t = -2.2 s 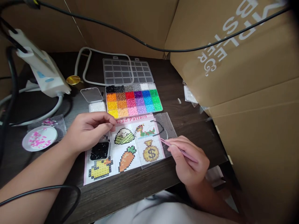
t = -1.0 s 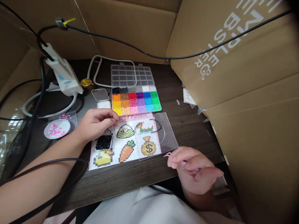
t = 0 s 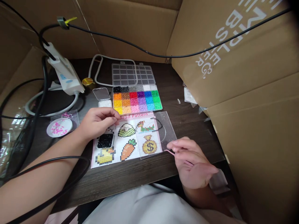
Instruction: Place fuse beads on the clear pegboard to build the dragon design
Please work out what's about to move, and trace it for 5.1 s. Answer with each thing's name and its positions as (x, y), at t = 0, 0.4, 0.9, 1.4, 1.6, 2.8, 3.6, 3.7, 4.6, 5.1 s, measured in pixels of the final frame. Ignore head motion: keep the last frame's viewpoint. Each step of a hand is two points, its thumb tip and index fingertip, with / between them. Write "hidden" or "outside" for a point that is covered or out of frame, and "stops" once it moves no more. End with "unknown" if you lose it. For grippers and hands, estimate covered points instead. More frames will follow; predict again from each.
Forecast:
pink tweezers: (181, 158) (179, 156) (180, 156) (181, 151) (178, 144) (156, 117) (156, 117) (156, 117) (162, 120) (161, 121)
right hand: (213, 168)/(176, 160) (219, 165)/(173, 151) (172, 156)/(168, 150) (173, 147)/(171, 141) (172, 140)/(173, 132) (152, 118)/(150, 118) (151, 118)/(150, 120) (152, 118)/(150, 119) (157, 125)/(156, 125) (156, 126)/(155, 126)

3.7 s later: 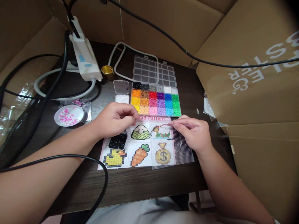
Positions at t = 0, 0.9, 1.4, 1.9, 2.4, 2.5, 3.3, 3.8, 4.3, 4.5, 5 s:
pink tweezers: (178, 124) (186, 130) (186, 131) (185, 131) (185, 131) (185, 131) (180, 122) (178, 123) (179, 125) (178, 123) (176, 125)
right hand: (173, 123)/(171, 125) (179, 134)/(178, 134) (179, 135)/(177, 134) (178, 134)/(177, 134) (178, 135)/(176, 134) (178, 135)/(177, 135) (173, 122)/(171, 122) (171, 124)/(169, 123) stops

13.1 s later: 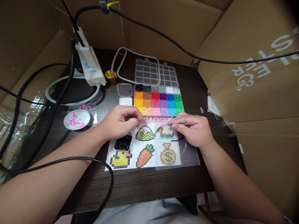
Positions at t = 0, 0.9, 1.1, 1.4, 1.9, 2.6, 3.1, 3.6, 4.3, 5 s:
pink tweezers: (179, 124) (182, 123) (185, 122) (190, 123) stops
right hand: (171, 126)/(170, 126) (175, 124)/(173, 124) (178, 123)/(177, 124) (182, 124)/(180, 124) stops

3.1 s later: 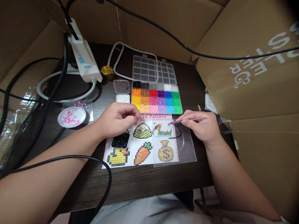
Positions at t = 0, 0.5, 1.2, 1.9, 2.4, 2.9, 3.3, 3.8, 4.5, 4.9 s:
pink tweezers: (187, 119) (188, 120) (188, 120) (188, 119) (187, 120) (187, 119) (179, 119) (183, 112) (176, 119) (172, 119)
right hand: (180, 121)/(178, 121) (180, 121)/(179, 122) (180, 121)/(178, 122) (180, 121)/(178, 122) (179, 121)/(178, 122) (180, 121)/(178, 121) (171, 120)/(171, 120) (177, 110)/(176, 111) (167, 119)/(167, 119) (164, 121)/(163, 120)

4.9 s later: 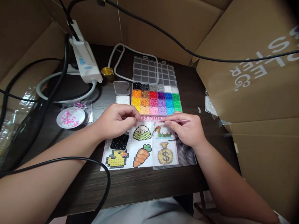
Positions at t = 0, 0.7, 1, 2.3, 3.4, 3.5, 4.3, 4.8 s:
pink tweezers: (172, 121) (172, 121) (173, 122) (187, 120) stops
right hand: (164, 122)/(163, 122) (164, 122)/(163, 122) (165, 123)/(164, 122) (178, 120)/(178, 121) stops

